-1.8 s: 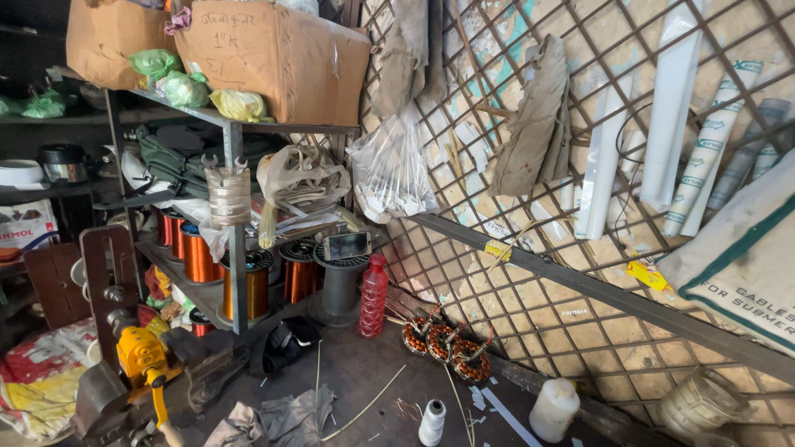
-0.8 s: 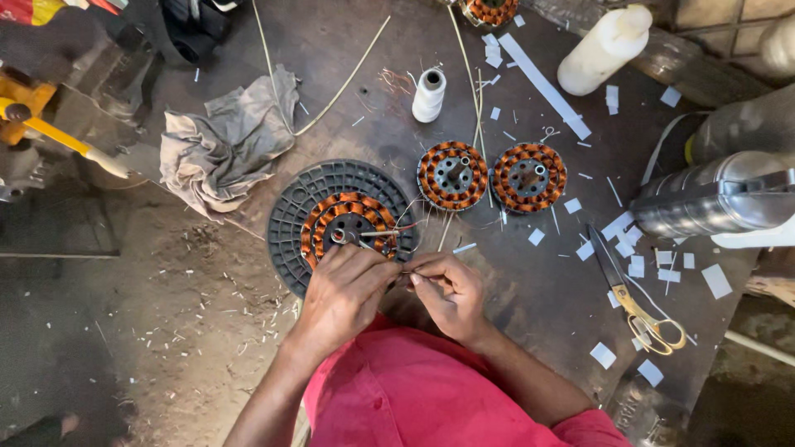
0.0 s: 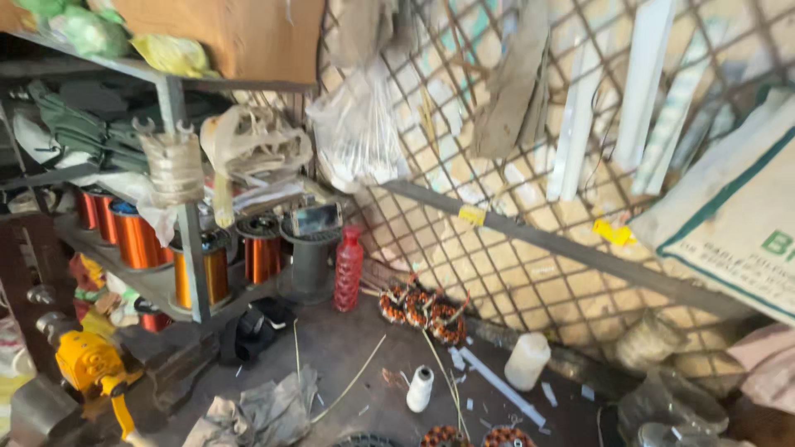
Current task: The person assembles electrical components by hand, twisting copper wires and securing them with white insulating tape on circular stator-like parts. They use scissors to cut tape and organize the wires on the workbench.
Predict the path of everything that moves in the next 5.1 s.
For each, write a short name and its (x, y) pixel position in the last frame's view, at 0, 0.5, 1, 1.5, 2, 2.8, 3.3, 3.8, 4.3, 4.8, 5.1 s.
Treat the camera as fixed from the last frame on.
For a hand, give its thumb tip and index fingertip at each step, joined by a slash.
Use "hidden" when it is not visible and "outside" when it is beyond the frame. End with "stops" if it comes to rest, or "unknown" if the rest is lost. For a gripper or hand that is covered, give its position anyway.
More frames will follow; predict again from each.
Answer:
thin copper lead wires: hidden hidden hidden (379, 421) (442, 417) (444, 438) outside outside (439, 445) outside outside

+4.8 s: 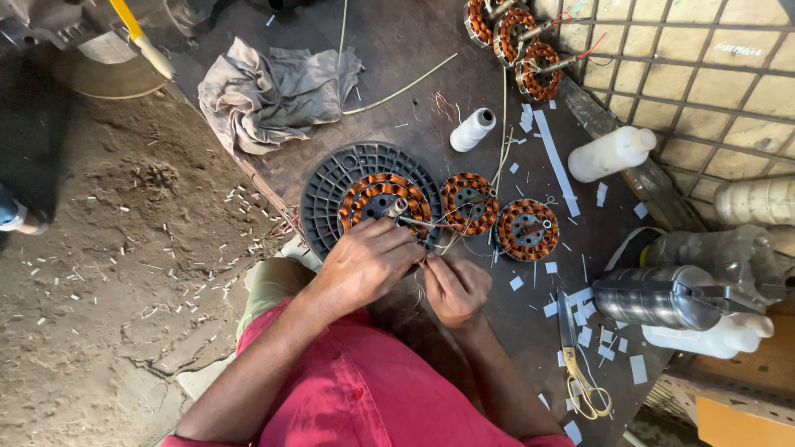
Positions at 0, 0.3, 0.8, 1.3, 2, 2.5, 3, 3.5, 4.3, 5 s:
right hand: (425, 259)/(431, 254) (422, 263)/(429, 256) (426, 263)/(433, 262) (423, 269)/(426, 263) (418, 262)/(422, 257) (425, 267)/(433, 265) (419, 268)/(428, 259) (418, 267)/(414, 270) (423, 267)/(421, 269) (417, 268)/(422, 260)

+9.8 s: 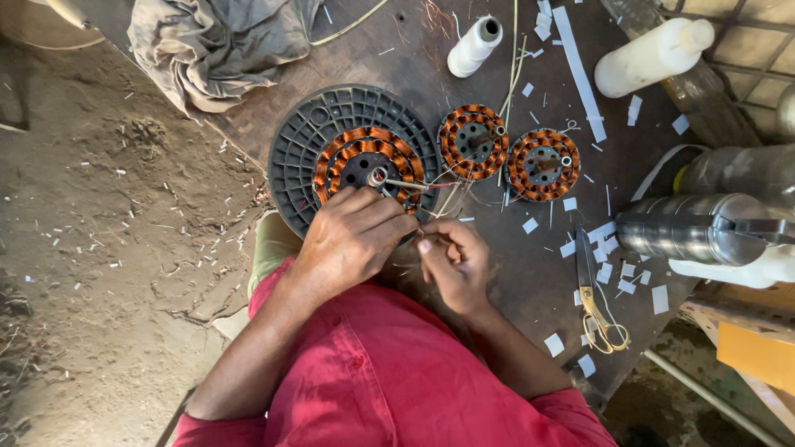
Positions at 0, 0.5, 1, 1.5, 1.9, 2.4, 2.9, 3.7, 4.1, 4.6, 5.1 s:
thin copper lead wires: (421, 231) (419, 224) (420, 227) (419, 226) (422, 227) (422, 225) (398, 226) (422, 221) (428, 217) (437, 219) (436, 214)
left hand: (397, 240)/(409, 221) (397, 237)/(410, 220) (398, 239)/(409, 221) (399, 238)/(409, 220) (399, 237)/(410, 219) (398, 238)/(410, 221) (373, 228)/(378, 215) (394, 231)/(411, 219) (411, 223)/(413, 210) (418, 226)/(424, 212) (415, 226)/(426, 209)
right hand: (426, 238)/(422, 235) (430, 236)/(427, 237) (422, 231)/(431, 224) (422, 231)/(432, 231) (438, 228)/(432, 232) (433, 232)/(424, 240) (414, 236)/(412, 237) (425, 223)/(432, 226) (434, 222)/(438, 214) (443, 233)/(448, 226) (446, 223)/(452, 220)

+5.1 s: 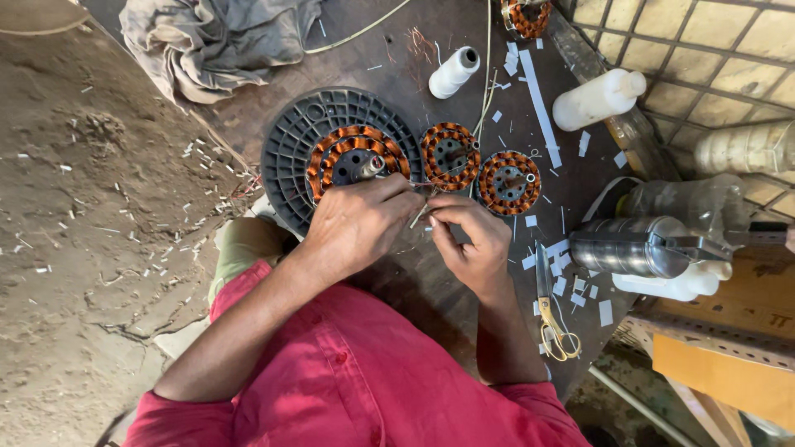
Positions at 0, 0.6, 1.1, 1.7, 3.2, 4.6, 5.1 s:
right hand: (433, 216)/(439, 213) (442, 204)/(444, 204) (445, 192)/(444, 195) (426, 218)/(433, 218) (441, 210)/(449, 204) (436, 217)/(429, 221) (426, 220)/(431, 214)

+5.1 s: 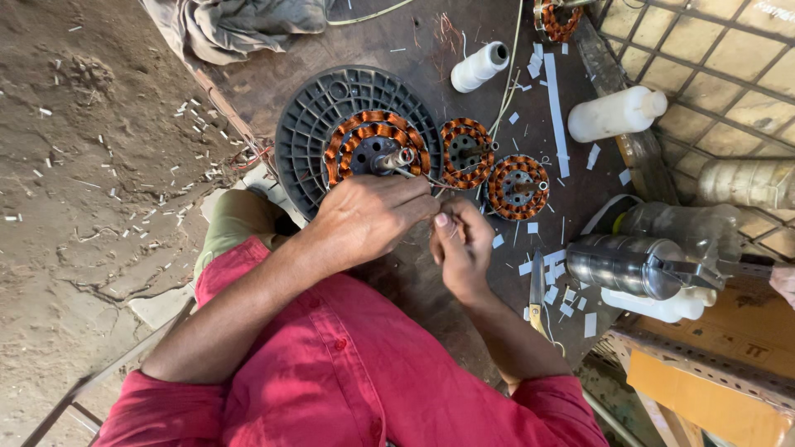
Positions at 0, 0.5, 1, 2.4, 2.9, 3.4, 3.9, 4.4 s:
right hand: (439, 216)/(444, 211) (439, 216)/(448, 214) (427, 226)/(445, 214) (440, 215)/(449, 206) (416, 233)/(422, 218) (423, 229)/(435, 219) (430, 227)/(443, 219) (439, 230)/(444, 226)

